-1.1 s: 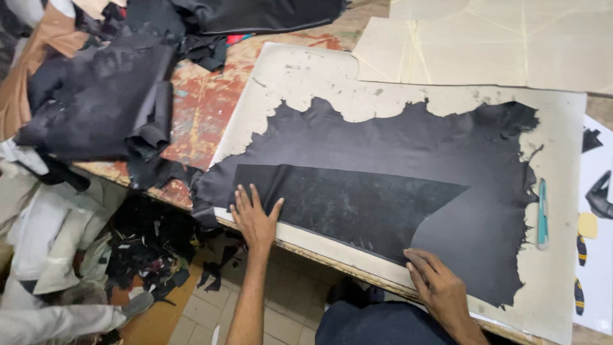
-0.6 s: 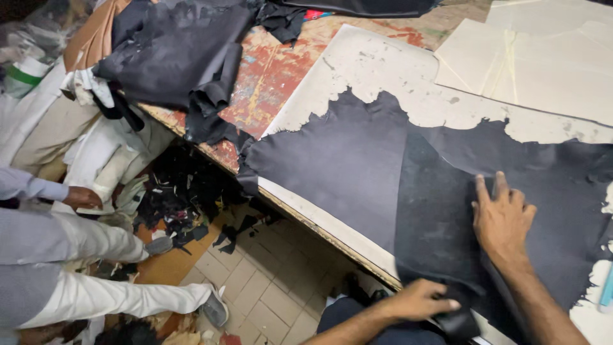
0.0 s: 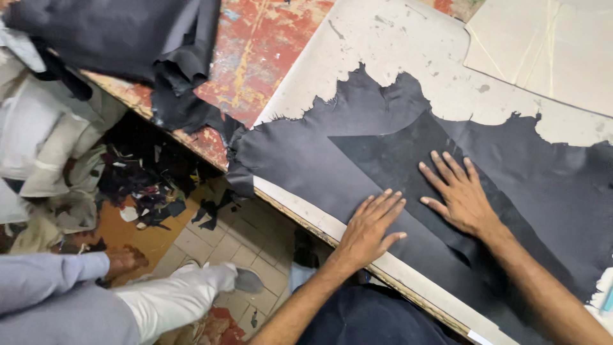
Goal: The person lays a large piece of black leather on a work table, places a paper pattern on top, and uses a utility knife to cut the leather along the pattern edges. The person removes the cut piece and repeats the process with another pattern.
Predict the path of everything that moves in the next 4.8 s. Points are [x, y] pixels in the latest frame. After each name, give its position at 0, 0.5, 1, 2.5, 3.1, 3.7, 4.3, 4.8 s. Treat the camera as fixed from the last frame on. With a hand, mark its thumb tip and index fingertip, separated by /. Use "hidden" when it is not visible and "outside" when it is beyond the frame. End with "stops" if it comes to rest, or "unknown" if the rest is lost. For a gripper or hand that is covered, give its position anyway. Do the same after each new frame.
dark tapered leather pattern piece: [448, 206] [466, 225] [403, 213] [358, 176] [354, 168] [356, 171] [370, 183] [375, 183]
left hand: [405, 239]/[405, 202] [295, 160]/[280, 129] [256, 146]/[253, 123] [288, 148]/[268, 123] [278, 141]/[257, 119] [281, 140]/[259, 118] [295, 147]/[282, 133] [301, 149]/[288, 133]
right hand: [422, 202]/[421, 166] [426, 241]/[435, 204] [369, 234]/[366, 206] [424, 259]/[416, 241] [455, 291]/[453, 271] [455, 290]/[450, 271] [473, 301]/[464, 278] [475, 297]/[468, 276]

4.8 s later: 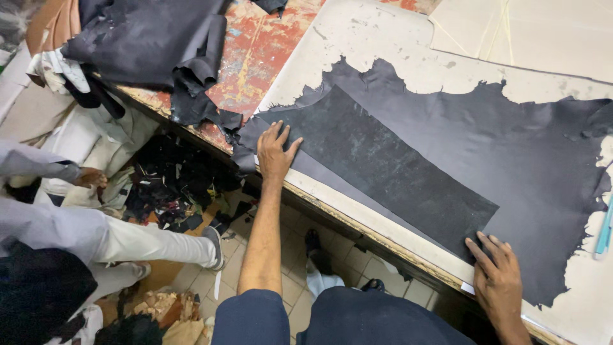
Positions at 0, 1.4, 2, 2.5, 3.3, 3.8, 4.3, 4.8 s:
teal utility knife: [605, 235] [605, 235] [605, 235] [605, 235] [606, 220] [478, 231] [477, 229] [462, 310]
left hand: [301, 139]/[288, 126] [284, 136]/[270, 125] [282, 135]/[267, 124] [290, 135]/[277, 116] [425, 237]/[461, 204] [430, 245]/[465, 205] [435, 250]/[470, 210] [440, 249]/[474, 207]
right hand: [481, 261]/[470, 239] [458, 253]/[448, 234] [454, 250]/[444, 231] [488, 250]/[491, 231] [571, 217]/[588, 217] [460, 226]/[474, 215] [459, 234]/[475, 220] [449, 296]/[459, 278]

